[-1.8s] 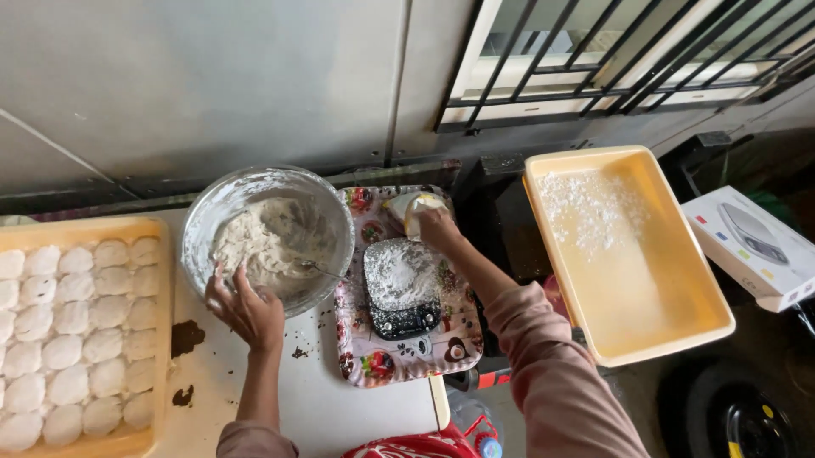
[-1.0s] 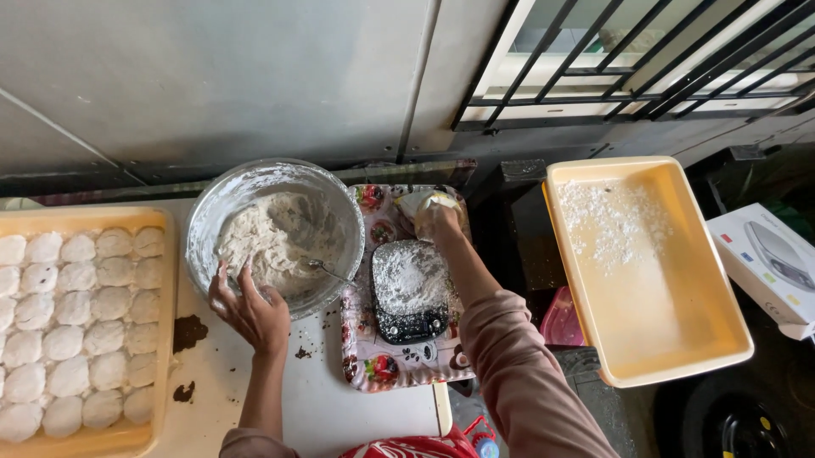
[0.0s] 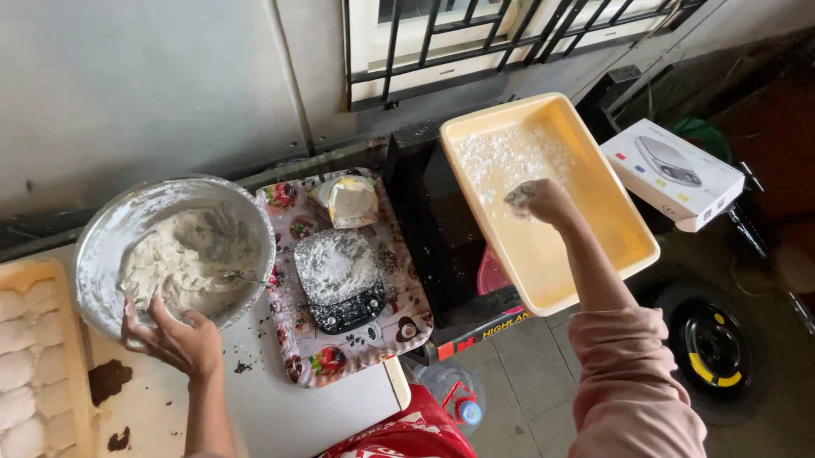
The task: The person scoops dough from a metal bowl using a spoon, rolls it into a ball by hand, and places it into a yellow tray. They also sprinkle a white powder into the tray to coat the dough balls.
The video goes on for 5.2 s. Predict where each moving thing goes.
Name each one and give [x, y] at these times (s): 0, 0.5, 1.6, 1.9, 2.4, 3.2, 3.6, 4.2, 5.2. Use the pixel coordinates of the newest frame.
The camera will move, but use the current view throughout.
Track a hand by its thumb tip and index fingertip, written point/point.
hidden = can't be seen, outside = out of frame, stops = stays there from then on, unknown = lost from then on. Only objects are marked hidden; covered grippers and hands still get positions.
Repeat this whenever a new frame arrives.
left hand: [182, 311]/[162, 296] [192, 311]/[168, 295] [187, 315]/[166, 301] [186, 316]/[165, 302] [188, 312]/[165, 299] [184, 312]/[159, 297] [171, 310]/[141, 293] [171, 317]/[147, 295] [253, 289]/[249, 262]
right hand: [516, 207]/[508, 198] [551, 202]/[548, 196] [511, 210]/[504, 208] [518, 160]/[513, 166] [552, 134]/[545, 129] [525, 157]/[539, 154] [404, 171]/[402, 175] [355, 214]/[358, 208] [371, 191]/[357, 192]

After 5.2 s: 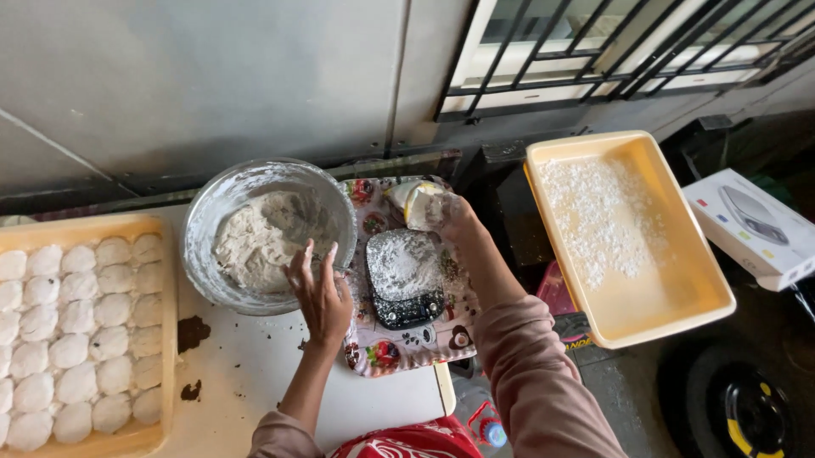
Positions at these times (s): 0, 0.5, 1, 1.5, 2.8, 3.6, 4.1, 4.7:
left hand: [332, 272]/[334, 247] [429, 294]/[441, 274] [497, 294]/[516, 271] [513, 287]/[531, 266] [490, 285]/[507, 264] [439, 287]/[453, 262] [340, 291]/[343, 266] [308, 275]/[307, 254]
right hand: [444, 199]/[429, 198] [591, 247]/[592, 251] [623, 280]/[629, 273] [669, 258]/[675, 251] [639, 299]/[643, 294] [609, 274]/[616, 256] [454, 218]/[458, 208] [412, 220]/[418, 212]

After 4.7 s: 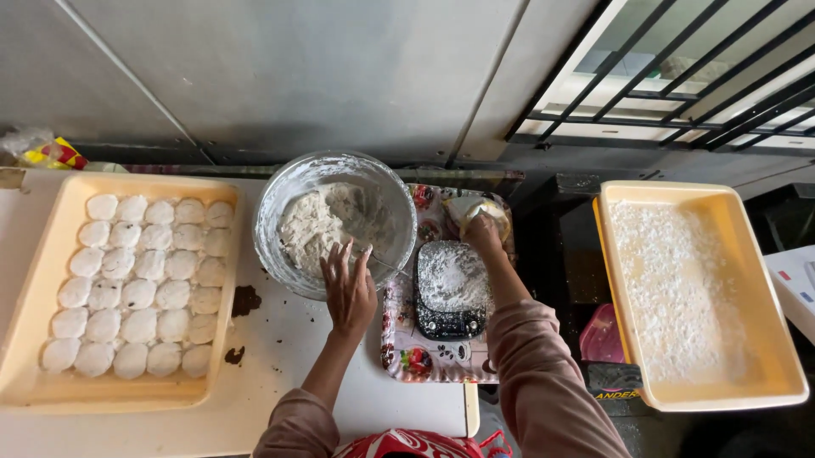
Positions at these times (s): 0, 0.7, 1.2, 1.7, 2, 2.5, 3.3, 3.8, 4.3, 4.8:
left hand: [363, 272]/[367, 252] [366, 272]/[368, 254] [389, 274]/[395, 252] [431, 275]/[437, 254] [435, 270]/[440, 250] [427, 262]/[432, 239] [420, 257]/[423, 236] [419, 263]/[421, 241] [358, 275]/[356, 254] [316, 279]/[309, 261]
right hand: [463, 235]/[470, 229] [483, 218]/[489, 221] [638, 236]/[632, 230] [716, 365]/[732, 361] [714, 319]/[726, 320] [707, 224]/[713, 225] [701, 220]/[701, 217] [647, 257]/[647, 251] [635, 286]/[643, 268] [502, 279]/[506, 262]

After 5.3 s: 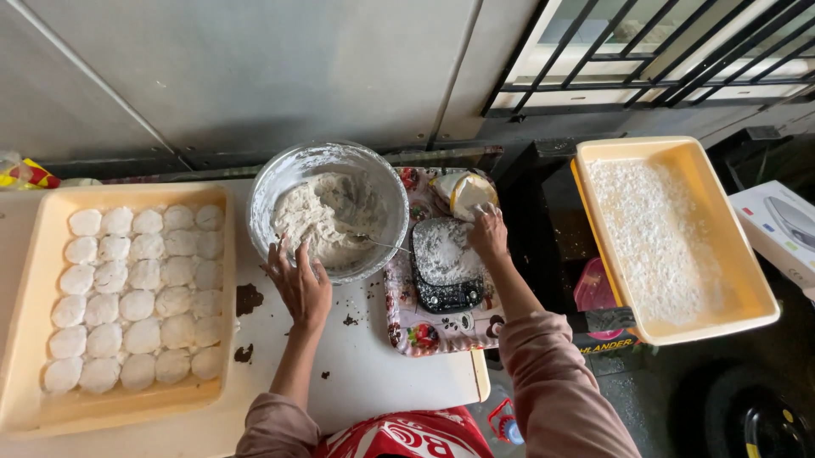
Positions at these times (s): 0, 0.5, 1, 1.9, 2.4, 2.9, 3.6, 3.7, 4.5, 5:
metal spoon: [378, 243] [378, 243] [378, 243] [369, 231] hidden hidden hidden hidden [361, 196] [459, 239]
small open bag of white powder: [469, 195] [465, 173] [466, 192] stops
left hand: [315, 262]/[307, 246] [315, 259]/[308, 243] [314, 258]/[304, 239] [287, 257]/[270, 229] [325, 198]/[318, 177] [287, 206]/[263, 174] [289, 210]/[268, 184] [284, 211]/[263, 188] [280, 215]/[255, 193] [385, 253]/[393, 218]
right hand: [467, 225]/[473, 210] [477, 187]/[476, 187] [473, 219]/[472, 204] [394, 233]/[393, 230] [370, 189]/[364, 181] [359, 193]/[355, 189] [373, 202]/[367, 198] [374, 208]/[368, 204] [369, 205]/[370, 202] [481, 240]/[479, 224]

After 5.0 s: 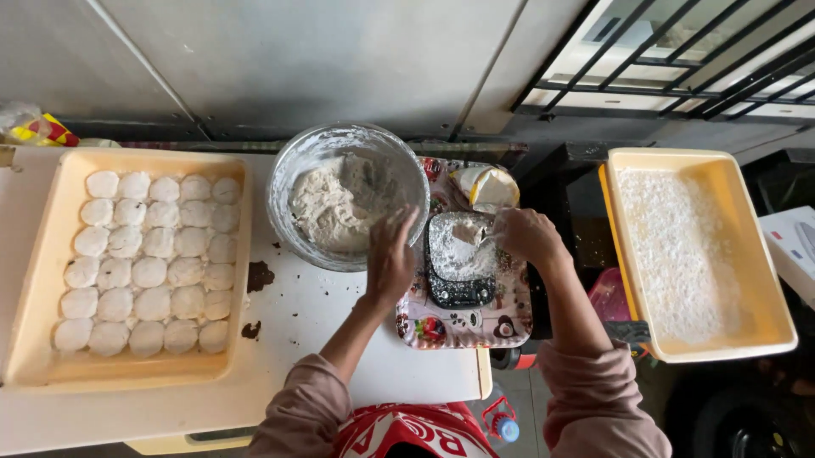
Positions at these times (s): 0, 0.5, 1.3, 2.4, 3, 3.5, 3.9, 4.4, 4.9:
metal spoon: [481, 235] [475, 246] [481, 246] [494, 236] [485, 241] [479, 228] [490, 244] [489, 244] [499, 255]
small lump of dough: [465, 233] [465, 247] [465, 246] [461, 252] stops
left hand: [402, 242]/[414, 208] [455, 284]/[480, 253] [450, 268]/[475, 251] [433, 251]/[455, 226] [382, 249]/[396, 216] [368, 249]/[379, 218] [423, 267]/[449, 238] [433, 277]/[461, 240] [440, 281]/[459, 239]
right hand: [500, 237]/[499, 221] [485, 241]/[486, 239] [497, 237]/[497, 237] [515, 236]/[510, 236] [507, 245]/[503, 225] [501, 235]/[497, 219] [511, 249]/[508, 237] [507, 251]/[507, 244] [521, 256]/[520, 242]

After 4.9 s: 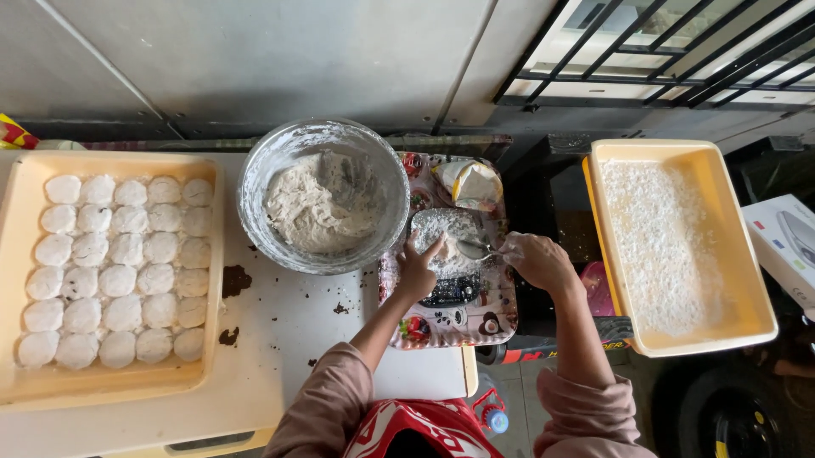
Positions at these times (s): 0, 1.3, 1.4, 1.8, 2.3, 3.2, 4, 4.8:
metal spoon: [484, 252] [475, 242] [470, 233] [394, 198] [379, 215] [442, 219] [483, 240] [450, 216]
left hand: [426, 277]/[445, 235] [365, 243]/[377, 205] [343, 240]/[353, 203] [313, 237]/[310, 210] [295, 232]/[260, 198] [316, 236]/[297, 200] stops
right hand: [507, 251]/[506, 237] [498, 241]/[497, 223] [496, 235]/[494, 214] [428, 197]/[415, 200] [397, 213]/[396, 213] [464, 230]/[463, 219] [507, 255]/[504, 249] [477, 231]/[473, 222]

